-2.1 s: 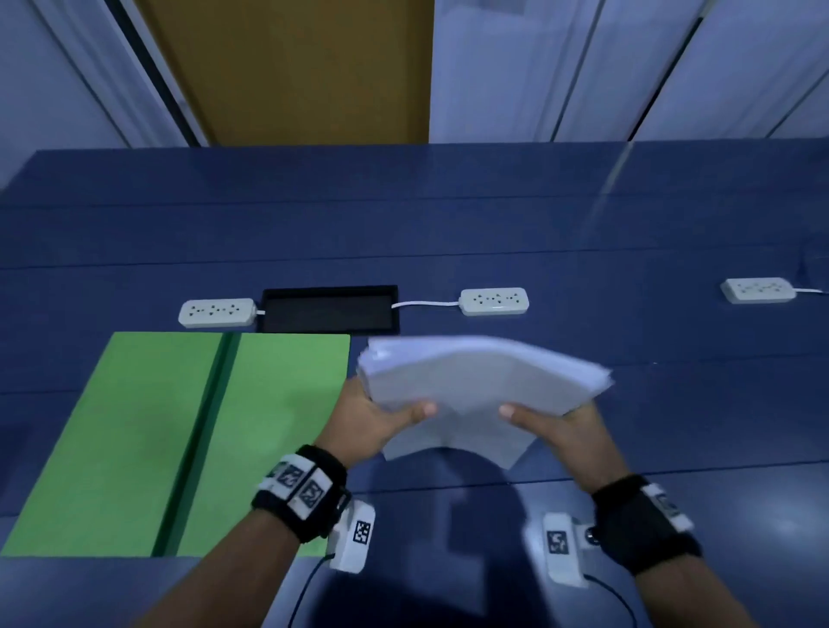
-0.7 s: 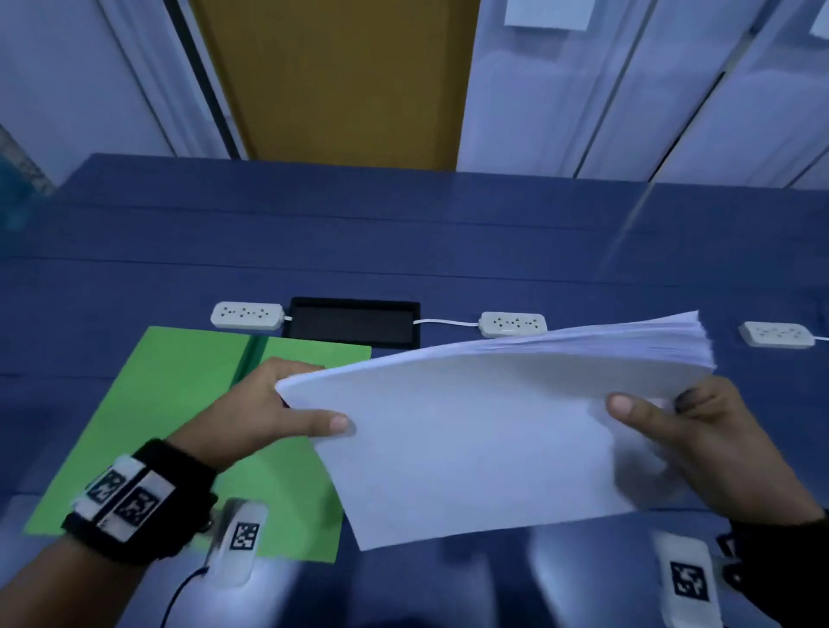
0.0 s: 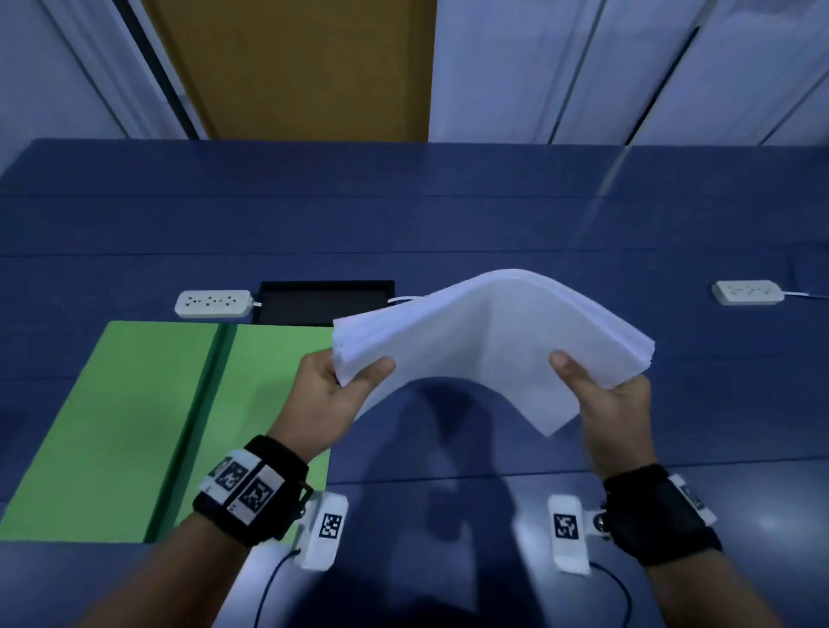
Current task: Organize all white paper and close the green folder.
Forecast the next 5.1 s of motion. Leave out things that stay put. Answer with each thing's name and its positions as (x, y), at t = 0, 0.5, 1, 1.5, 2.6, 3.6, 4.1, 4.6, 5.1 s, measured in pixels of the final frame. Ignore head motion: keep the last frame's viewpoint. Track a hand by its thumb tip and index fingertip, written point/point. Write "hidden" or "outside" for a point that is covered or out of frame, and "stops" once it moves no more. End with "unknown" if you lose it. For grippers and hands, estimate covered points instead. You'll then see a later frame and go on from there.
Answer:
stack of white paper: (492, 334) (475, 365) (451, 374) (462, 389) (473, 378) (446, 374) (463, 325) (459, 359) (477, 374)
left hand: (388, 363)/(395, 349) (411, 371)/(406, 371) (388, 410)/(378, 407) (394, 396)/(395, 375) (391, 378)/(389, 388) (325, 404)/(321, 361) (370, 348)/(370, 363) (381, 388)/(376, 384) (403, 406)/(405, 400)
right hand: (560, 359)/(568, 338) (534, 379)/(535, 369) (502, 426)/(509, 427) (524, 397)/(524, 384) (501, 454)/(502, 459) (518, 308)/(495, 306) (561, 335)/(547, 330) (515, 401)/(519, 387) (528, 421)/(529, 411)

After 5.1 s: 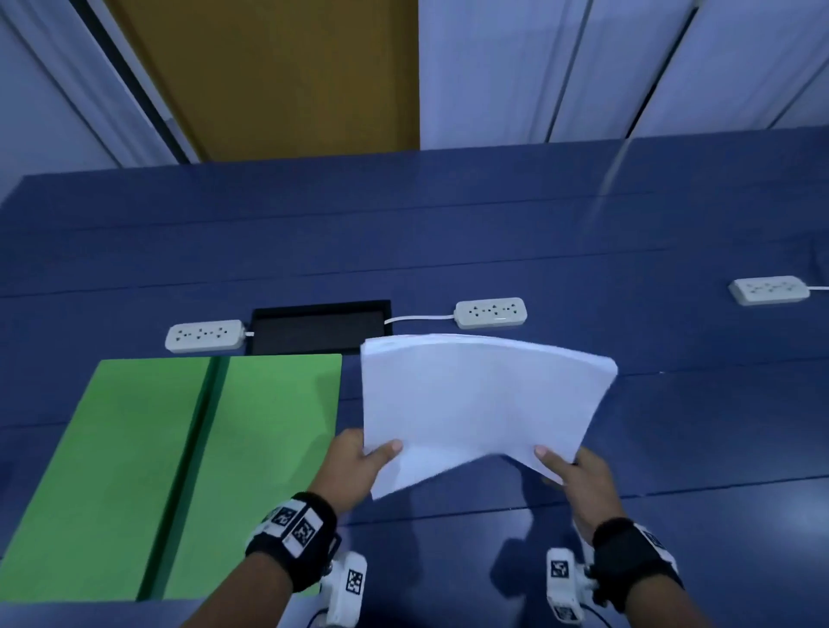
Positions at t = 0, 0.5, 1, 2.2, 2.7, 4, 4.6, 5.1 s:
stack of white paper: (479, 401) (442, 451) (433, 493) (450, 395) (351, 469) (387, 521) (392, 526) (387, 534)
green folder: (188, 471) (188, 471) (188, 471) (188, 471) (188, 471) (210, 562) (261, 597) (251, 612)
left hand: (400, 443)/(403, 435) (392, 519)/(399, 506) (366, 494)/(375, 443) (416, 446)/(404, 435) (275, 486)/(297, 479) (246, 585)/(241, 588) (295, 607)/(286, 606) (294, 594)/(286, 599)
right hand: (537, 448)/(538, 437) (482, 464)/(465, 451) (485, 468)/(458, 476) (482, 456)/(482, 453) (391, 487)/(386, 463) (403, 547)/(416, 513) (429, 544)/(425, 520) (420, 553)/(417, 532)

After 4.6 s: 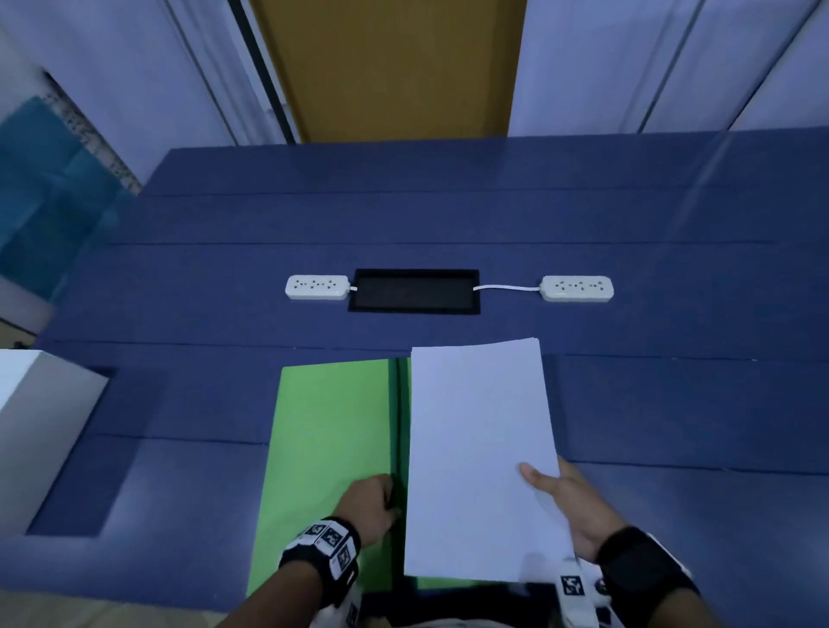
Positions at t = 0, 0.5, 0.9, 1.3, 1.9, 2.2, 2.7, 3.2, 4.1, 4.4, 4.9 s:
stack of white paper: (482, 457) (470, 470) (468, 471) (466, 484) (482, 532) (473, 526) (473, 522) (473, 498) stops
green folder: (398, 469) (401, 468) (382, 518) (382, 518) (382, 518) (382, 518) (382, 518) (382, 518) (382, 518) (372, 488) (438, 483)
left hand: (394, 510)/(389, 505) (393, 500)/(387, 503) (390, 495)/(383, 505) (391, 515)/(383, 523) (404, 556)/(397, 566) (398, 552)/(397, 565) (414, 532)/(394, 533) (413, 513)/(395, 510) (290, 486)/(268, 518) (263, 446)/(251, 491) (418, 489)/(426, 487)
right hand: (520, 470)/(514, 453) (504, 484)/(500, 470) (502, 489)/(501, 476) (502, 491)/(501, 471) (522, 540)/(517, 512) (513, 531)/(524, 508) (527, 529)/(530, 498) (525, 499)/(542, 458) (527, 518)/(547, 496) (527, 514)/(545, 502) (546, 508)/(546, 507)

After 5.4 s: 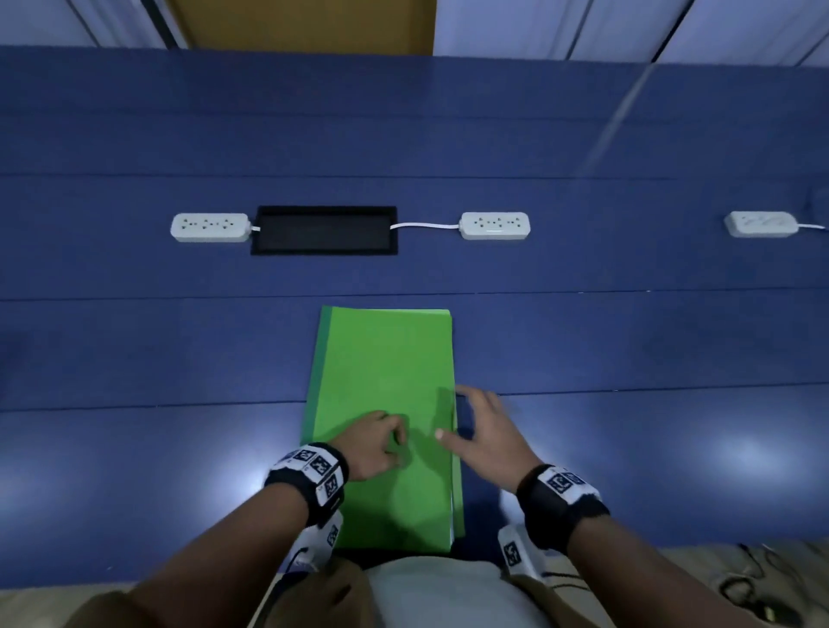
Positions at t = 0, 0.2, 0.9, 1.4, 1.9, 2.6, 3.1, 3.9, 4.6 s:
left hand: (398, 460)/(404, 448) (385, 447)/(399, 442) (341, 443)/(310, 420) (343, 446)/(313, 423) (326, 459)/(315, 447) (321, 462)/(314, 433) (359, 350)/(340, 305) (332, 393)/(298, 381) (360, 422)/(351, 407)
right hand: (436, 431)/(452, 389) (412, 502)/(397, 412) (462, 441)/(450, 417) (454, 452)/(456, 421) (458, 459)/(452, 420) (453, 464)/(444, 423) (421, 565)/(423, 455) (434, 441)/(461, 415) (435, 439)/(459, 399)

